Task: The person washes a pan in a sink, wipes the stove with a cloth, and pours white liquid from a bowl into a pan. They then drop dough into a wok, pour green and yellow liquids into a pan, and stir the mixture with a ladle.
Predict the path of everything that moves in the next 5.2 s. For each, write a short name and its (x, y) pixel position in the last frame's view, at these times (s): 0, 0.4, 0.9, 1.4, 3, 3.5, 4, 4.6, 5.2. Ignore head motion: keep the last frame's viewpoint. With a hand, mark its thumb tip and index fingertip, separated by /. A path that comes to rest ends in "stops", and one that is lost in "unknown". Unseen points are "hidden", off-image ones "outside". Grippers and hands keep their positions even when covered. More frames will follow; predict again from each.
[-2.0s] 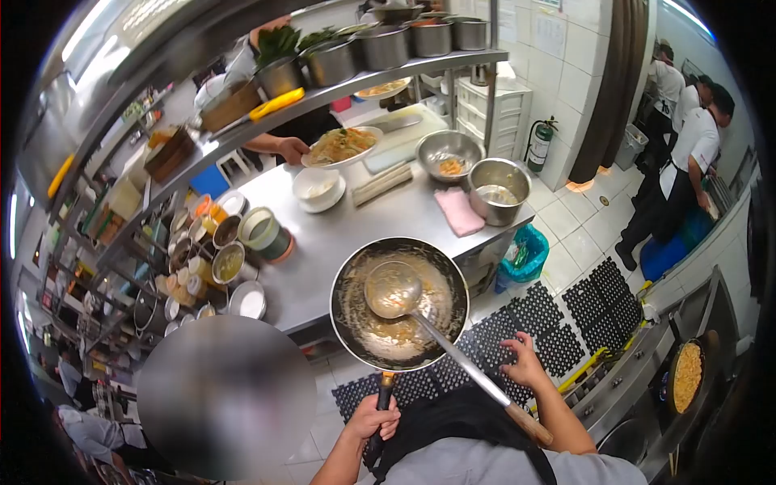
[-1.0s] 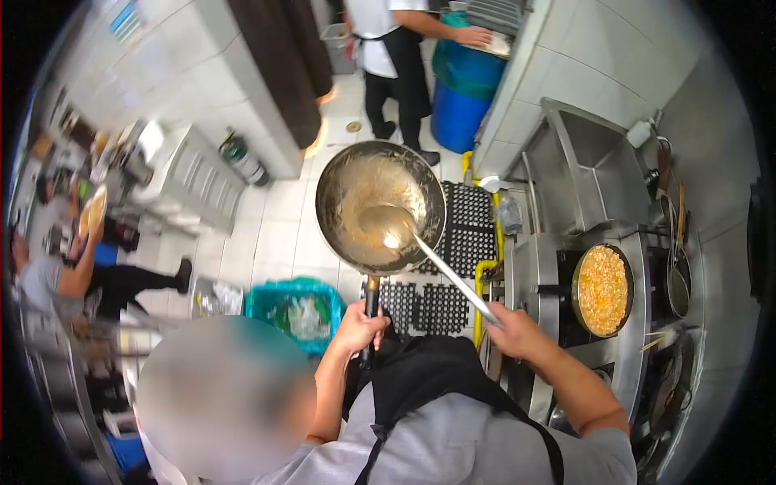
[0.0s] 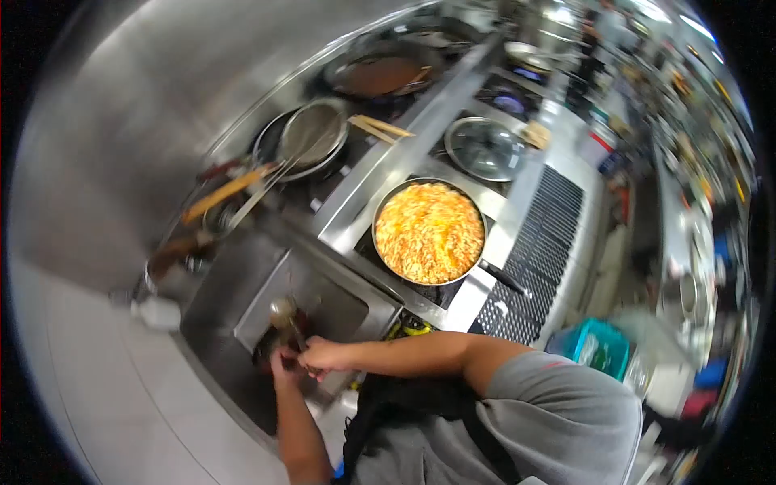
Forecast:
dark frying pan with sauce residue: (279, 348) (269, 321) (269, 321) (269, 321) (269, 321) (269, 321) hidden hidden hidden
left hand: (285, 350)/(285, 355) (224, 312)/(239, 317) (153, 286)/(164, 279) (256, 260)/(265, 261) (182, 264)/(188, 263) (233, 309)/(231, 306) unknown
right hand: (303, 366)/(304, 362) (293, 361)/(297, 348) (311, 371)/(314, 362) (402, 396)/(407, 385) (499, 443)/(502, 444) (513, 433)/(513, 433) unknown

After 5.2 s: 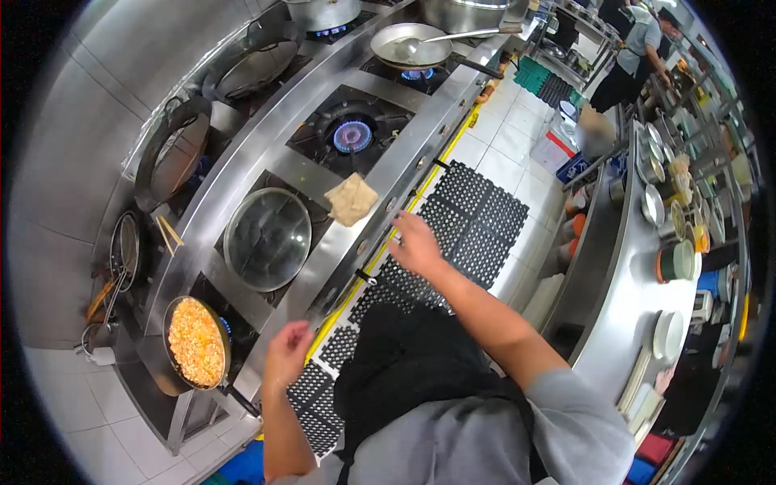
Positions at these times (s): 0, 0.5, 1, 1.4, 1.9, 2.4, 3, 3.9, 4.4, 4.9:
beige cloth: (350, 199) (465, 91) (448, 95) (353, 78) (399, 98) (274, 152) (434, 111) (393, 143) stops
glass lid: (267, 239) (267, 239) (267, 239) (267, 239) (267, 239) (267, 239) (268, 237) (515, 173) (456, 148) hidden
left hand: (311, 333)/(308, 325) (325, 327)/(325, 326) (390, 271)/(395, 273) (472, 360)/(473, 361) (430, 322)/(436, 323) (377, 333)/(382, 334) (262, 218)/(248, 223) (523, 150)/(513, 149) (466, 136)/(456, 136) (484, 169)/(477, 165)
right hand: (392, 245)/(397, 224) (462, 98)/(459, 95) (455, 90)/(444, 85) (357, 79)/(349, 71) (401, 98)/(389, 89) (276, 148)/(268, 153) (435, 110)/(426, 102) (529, 214)/(530, 218) (522, 206)/(525, 207) (525, 199)/(527, 200)

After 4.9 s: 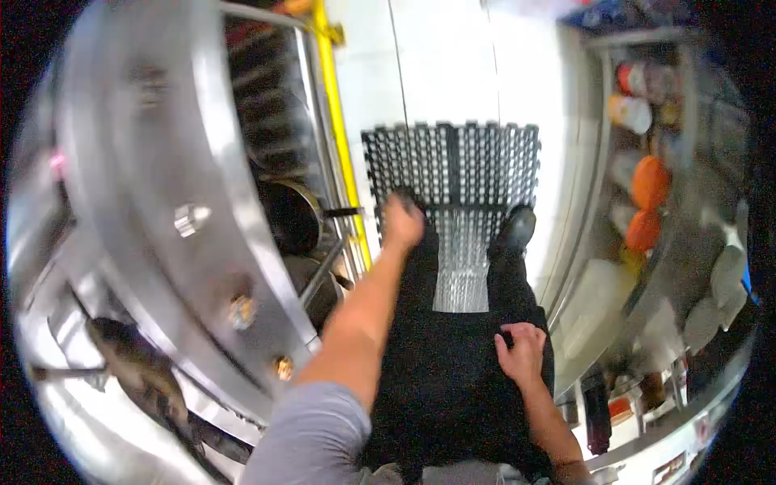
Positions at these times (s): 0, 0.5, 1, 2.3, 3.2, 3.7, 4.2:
long steel ladle with wooden handle: (98, 311) (98, 311) (111, 320) (96, 330) hidden hidden hidden
left hand: (410, 203)/(393, 196) (504, 473)/(506, 446) outside/(269, 474) outside/(624, 476) unknown
right hand: (501, 337)/(510, 326) (582, 296)/(605, 205) (78, 421)/(72, 408) unknown

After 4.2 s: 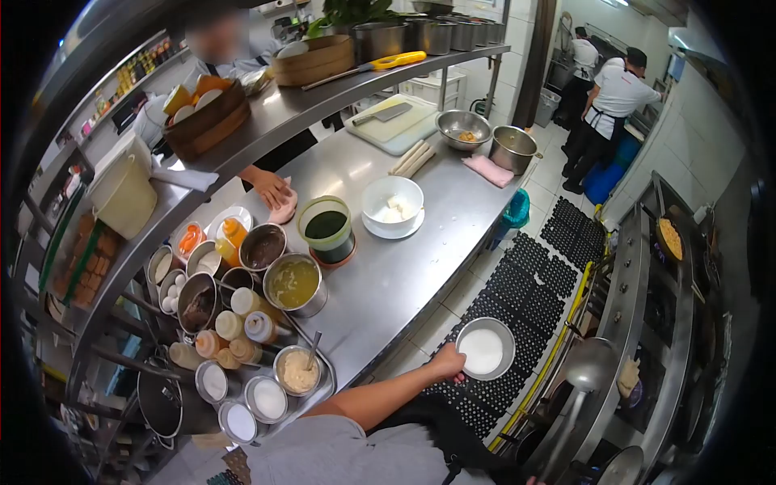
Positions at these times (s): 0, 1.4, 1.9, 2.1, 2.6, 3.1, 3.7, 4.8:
long steel ladle with wooden handle: hidden (505, 373) (514, 389) (515, 382) (510, 390) (513, 390) (517, 385) (533, 409)
small steel bowl of white liquid: hidden (451, 349) (461, 356) (460, 354) (458, 356) (464, 356) (472, 350) (521, 351)

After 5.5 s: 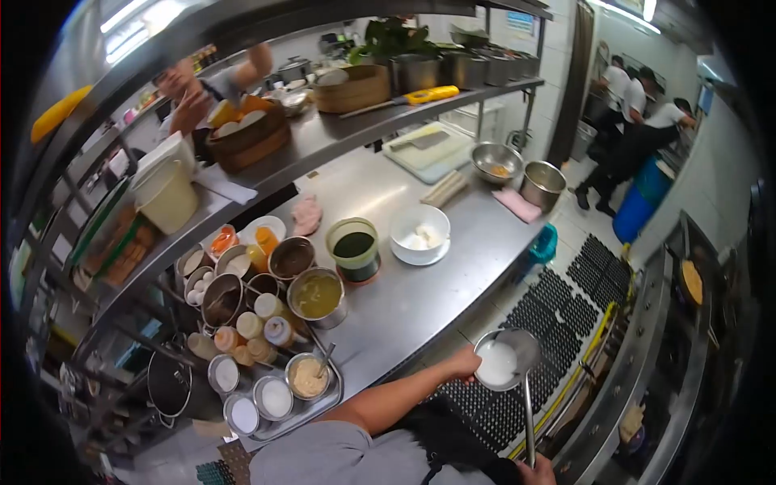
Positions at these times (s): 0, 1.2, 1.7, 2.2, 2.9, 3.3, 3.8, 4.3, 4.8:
long steel ladle with wooden handle: (527, 404) (544, 406) (600, 484) hidden hidden hidden outside hidden outside
small steel bowl of white liquid: (500, 360) (513, 363) (615, 428) outside hidden hidden hidden hidden hidden
left hand: (479, 358)/(480, 366) (491, 360)/(487, 369) (603, 414)/(598, 417) (641, 484)/outside outside unknown
right hand: (522, 462)/(524, 459) (538, 469)/(543, 465) outside unknown

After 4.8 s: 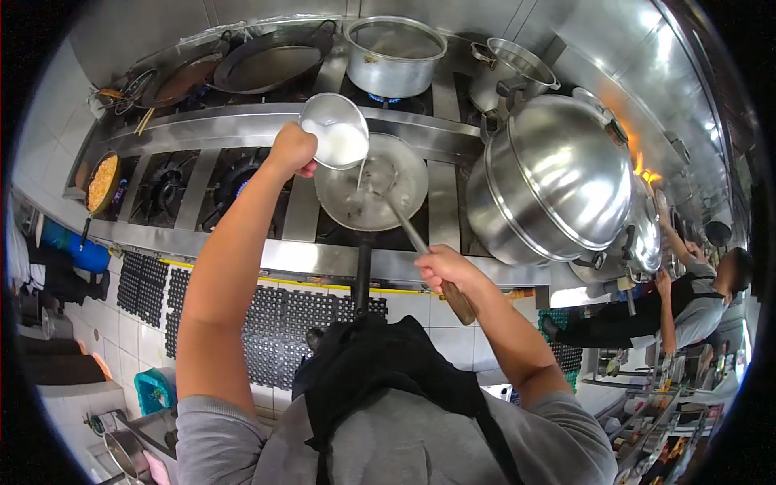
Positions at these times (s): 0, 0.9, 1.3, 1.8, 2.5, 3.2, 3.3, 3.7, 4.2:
long steel ladle with wooden handle: (410, 233) (434, 222) (412, 241) (446, 218) (422, 238) (408, 209) (405, 210) (441, 219) (419, 241)
small steel bowl of white liquid: (333, 131) (345, 133) (342, 138) (340, 152) (235, 403) outside outside outside outside
left hand: (309, 141)/(313, 149) (319, 140)/(322, 149) (318, 146)/(321, 154) (321, 175)/(330, 176) (253, 427)/(253, 421) outside outside outside (326, 352)/(327, 348)
right hand: (421, 258)/(431, 266) (446, 250)/(452, 246) (431, 264)/(446, 270) (462, 263)/(468, 264) (441, 262)/(457, 264) (434, 232)/(429, 215) (438, 230)/(431, 215) (476, 234)/(468, 224) (435, 245)/(453, 248)

